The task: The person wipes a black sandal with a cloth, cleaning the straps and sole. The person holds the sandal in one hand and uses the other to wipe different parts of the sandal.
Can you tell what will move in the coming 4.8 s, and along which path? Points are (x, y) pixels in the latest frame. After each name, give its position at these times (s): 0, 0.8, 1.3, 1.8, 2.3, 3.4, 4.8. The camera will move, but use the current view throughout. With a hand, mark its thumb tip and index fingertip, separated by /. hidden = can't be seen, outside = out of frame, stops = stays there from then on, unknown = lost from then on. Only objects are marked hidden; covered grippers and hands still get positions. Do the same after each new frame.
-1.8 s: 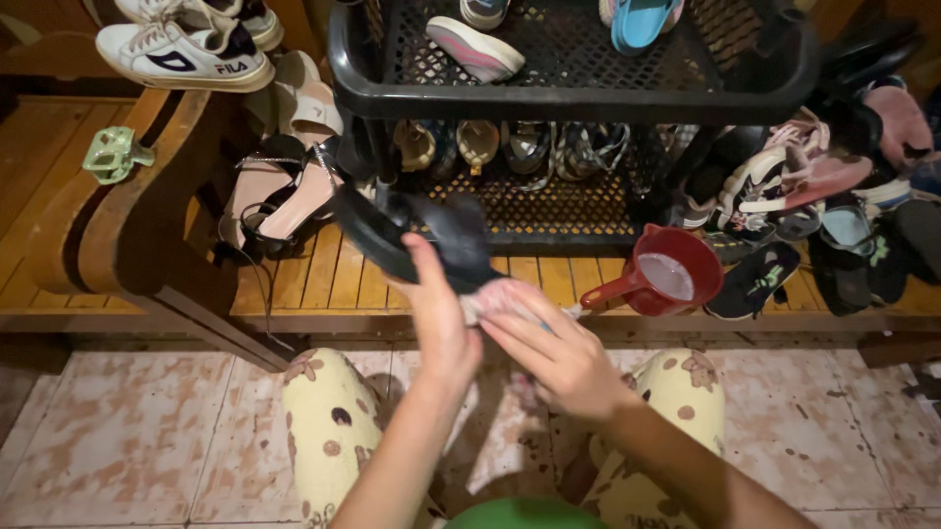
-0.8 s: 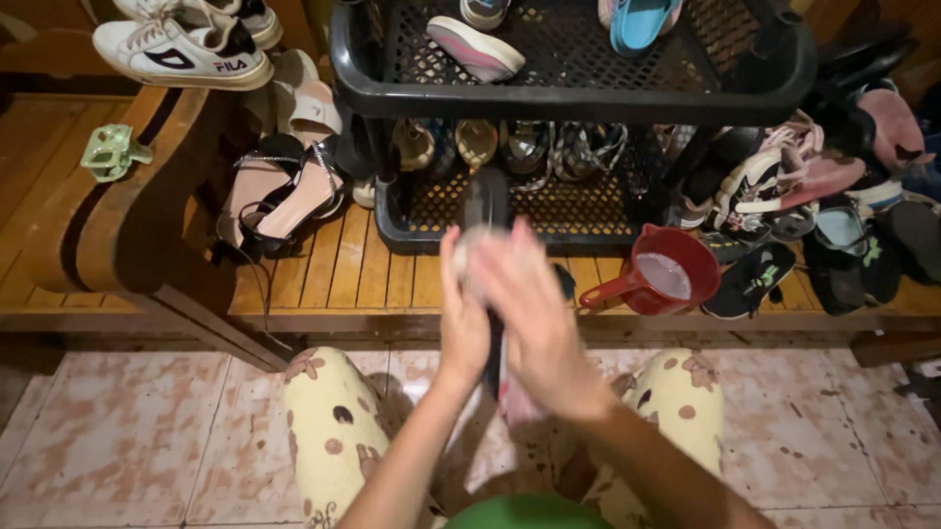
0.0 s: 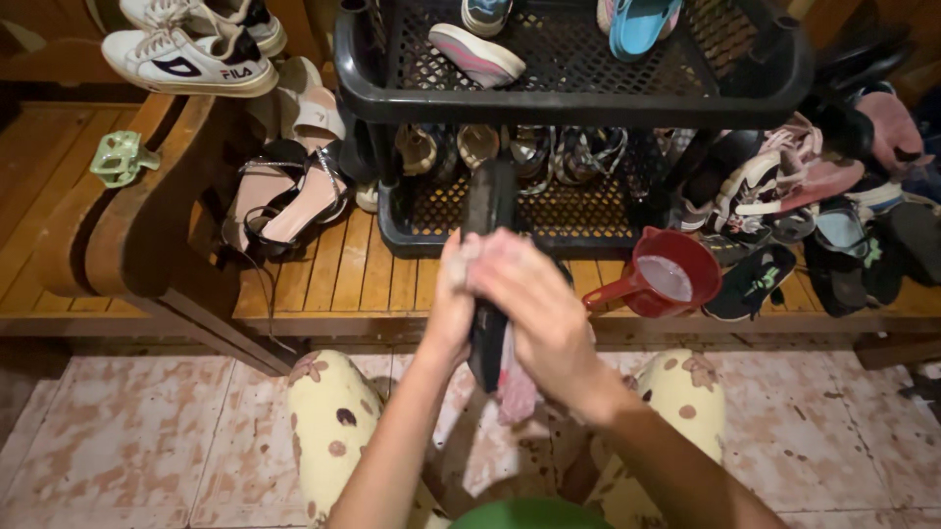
black strappy sandal: (491, 264) (479, 262) (474, 271) (492, 276) (474, 279) (505, 349) (399, 142)
pink and white cloth: (504, 316) (481, 350) (561, 367) (499, 270) (534, 382) (563, 335) (459, 256)
left hand: (468, 248)/(478, 231) (442, 220)/(483, 238) (404, 237)/(488, 229) (430, 260)/(499, 239) (414, 240)/(486, 240) (469, 306)/(488, 309) (438, 167)/(416, 132)
right hand: (502, 297)/(483, 276) (502, 352)/(476, 343) (576, 353)/(598, 344) (468, 384)/(488, 299) (553, 392)/(527, 381) (529, 288)/(534, 280) (437, 193)/(451, 186)

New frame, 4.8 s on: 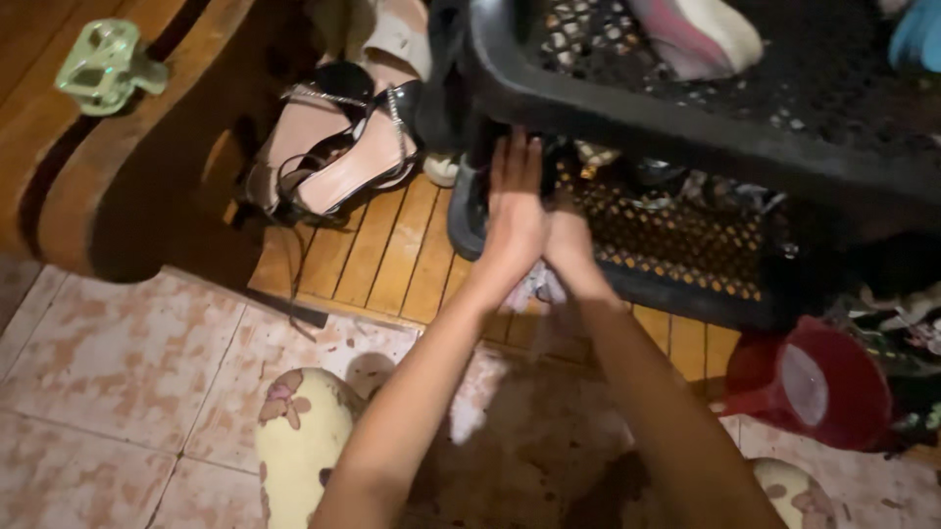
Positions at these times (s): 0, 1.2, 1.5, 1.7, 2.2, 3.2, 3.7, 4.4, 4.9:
black strappy sandal: (518, 165) (609, 332) (676, 455) stops
black strappy sandal: (440, 106) (524, 300) (539, 347) (580, 381) (601, 401) (565, 418) (578, 428) (547, 334) (598, 347)
pink and white cloth: (538, 285) (598, 389) (645, 511) outside outside outside outside outside outside
left hand: (549, 185)/(533, 134) (522, 442)/(506, 390) (550, 455)/(550, 406) (578, 474)/(582, 429) (615, 505)/(616, 473) (573, 455)/(607, 449) (581, 452)/(609, 445) (544, 392)/(608, 381) (617, 467)/(627, 379)
right hand: (529, 202)/(546, 192) (590, 362)/(586, 312) (654, 450)/(639, 409) outside outside/(739, 520) outside (713, 517)/(663, 485) outside outside/(669, 437)

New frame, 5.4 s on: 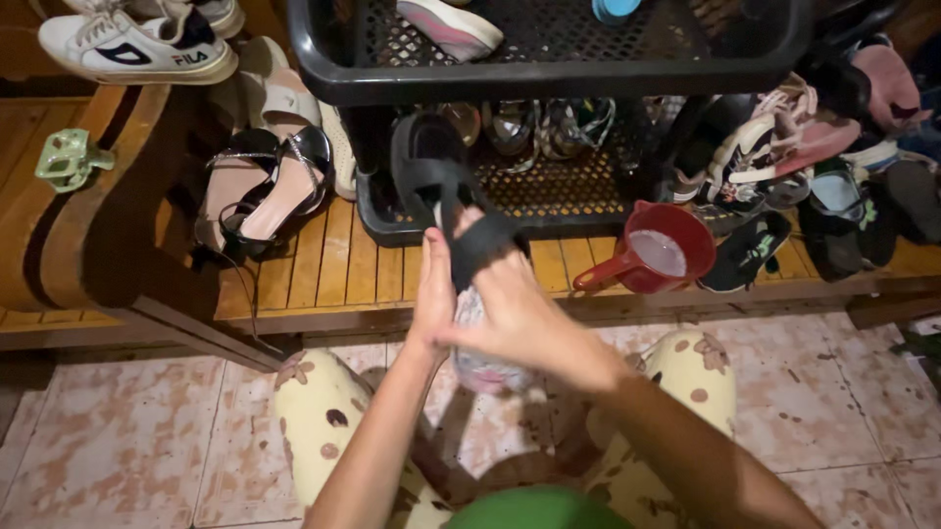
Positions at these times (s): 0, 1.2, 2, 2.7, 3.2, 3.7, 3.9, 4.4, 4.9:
black strappy sandal: (456, 223) (393, 239) (417, 215) (408, 222) (384, 228) (397, 242) (405, 239) (438, 246) (440, 245)
pink and white cloth: (485, 345) (480, 323) (456, 336) (469, 346) (457, 369) (489, 361) (524, 325) (489, 303) (486, 286)
left hand: (430, 228)/(467, 210) (364, 249)/(409, 226) (393, 249)/(436, 225) (389, 265)/(424, 237) (428, 287)/(414, 260) (380, 258)/(411, 238) (384, 248)/(424, 231) (406, 244)/(458, 235) (407, 240)/(461, 233)
right hand: (442, 332)/(455, 228) (538, 352)/(534, 337) (450, 364)/(468, 294) (466, 318)/(453, 261) (449, 318)/(440, 280) (525, 344)/(480, 302) (543, 316)/(529, 273) (501, 319)/(459, 279) (496, 306)/(466, 276)

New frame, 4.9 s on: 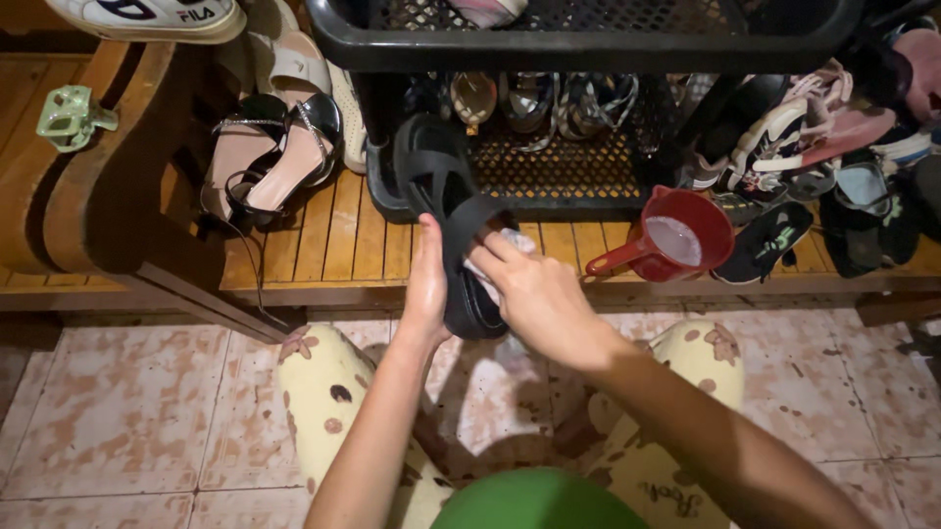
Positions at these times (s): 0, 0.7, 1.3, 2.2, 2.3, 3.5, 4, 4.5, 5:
black strappy sandal: (453, 223) (434, 208) (459, 191) (495, 240) (483, 214) (450, 187) (394, 188) (444, 205) (474, 182)
pink and white cloth: (500, 267) (541, 331) (486, 315) (500, 204) (513, 267) (490, 314) (571, 285) (536, 211) (549, 208)
left hand: (420, 217)/(475, 212) (406, 205)/(442, 201) (425, 198)/(430, 193) (460, 238)/(467, 222) (454, 227)/(463, 218) (404, 186)/(466, 186) (350, 194)/(406, 149) (416, 211)/(451, 177) (438, 179)/(453, 160)
right hand: (509, 288)/(479, 256) (564, 314)/(546, 278) (505, 328)/(471, 286) (520, 222)/(494, 171) (520, 289)/(488, 245) (516, 348)/(479, 302) (595, 256)/(595, 219) (572, 220)/(555, 196) (576, 206)/(553, 188)

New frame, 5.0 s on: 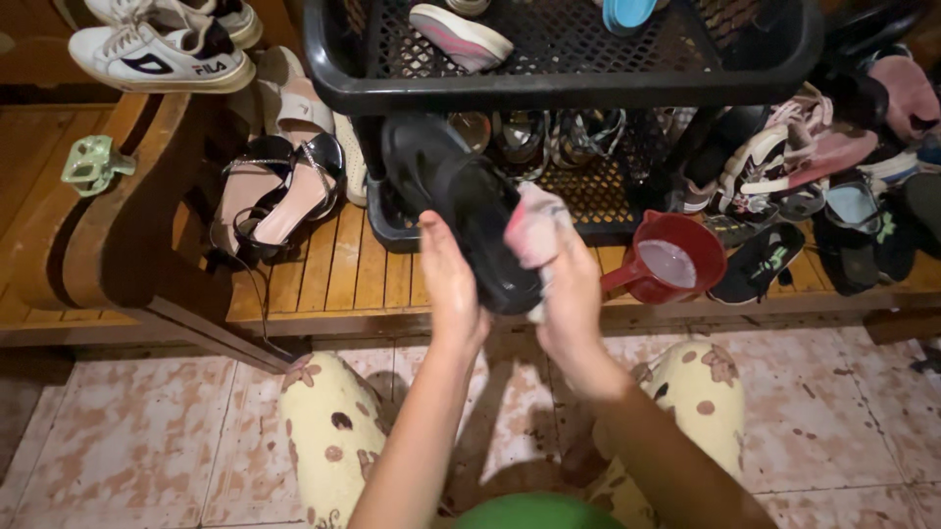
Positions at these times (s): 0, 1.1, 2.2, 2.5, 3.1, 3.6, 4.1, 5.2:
black strappy sandal: (462, 213) (486, 250) (517, 293) (515, 297) (517, 297) (493, 281) (512, 265) (514, 255)
pink and white cloth: (535, 235) (535, 251) (546, 236) (591, 235) (576, 230) (519, 224) (582, 204) (542, 189)
left hand: (426, 212)/(444, 192) (479, 252)/(486, 237) (464, 314)/(480, 232) (462, 316)/(476, 234) (460, 315)/(476, 243) (455, 294)/(466, 231) (467, 295)/(474, 238) (482, 276)/(492, 215)
right hand: (560, 233)/(539, 217) (519, 289)/(538, 234) (561, 247)/(528, 231) (575, 254)/(539, 237) (581, 246)/(556, 239) (526, 225)/(522, 202) (570, 186)/(567, 172) (542, 191)/(542, 170)

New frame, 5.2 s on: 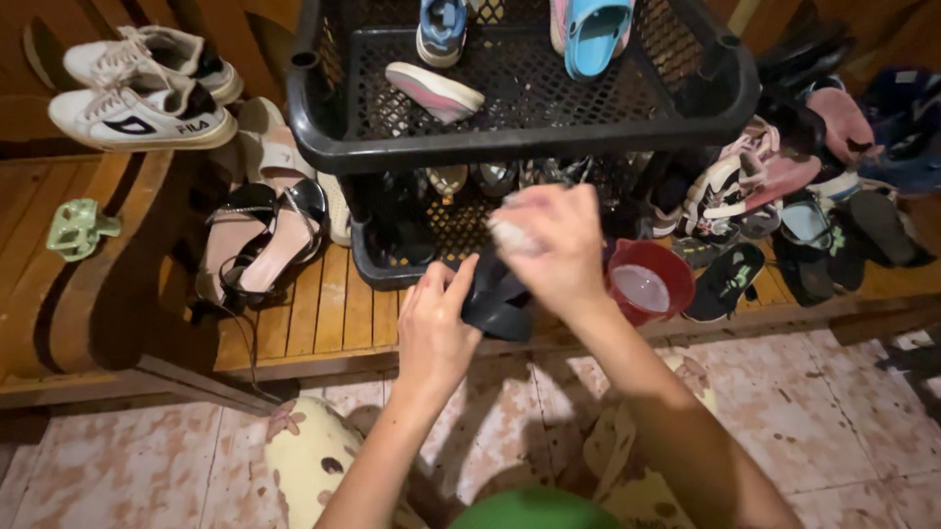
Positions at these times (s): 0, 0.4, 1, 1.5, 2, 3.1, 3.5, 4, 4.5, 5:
black strappy sandal: (497, 294) (507, 287) (523, 328) (512, 312) (492, 307) (482, 292) (478, 294) (455, 260) (427, 286) (435, 300)
pink and white cloth: (519, 231) (575, 249) (537, 204) (599, 252) (564, 244) (515, 257) (557, 237) (508, 341) (627, 323) (630, 318)
left hand: (467, 315)/(473, 257) (493, 304)/(479, 272) (505, 334)/(511, 313) (497, 316)/(502, 312) (482, 311)/(476, 283) (480, 327)/(451, 237) (417, 303)/(500, 281) (393, 281)/(486, 267) (371, 303)/(444, 273) (381, 310)/(451, 285)
right hand: (519, 232)/(518, 213) (580, 199)/(567, 187) (539, 203)/(525, 190) (592, 241)/(576, 224) (552, 226)/(555, 189) (511, 276)/(491, 257) (550, 218)/(556, 197) (518, 325)/(518, 311) (672, 263)/(677, 259) (655, 264)/(651, 246)

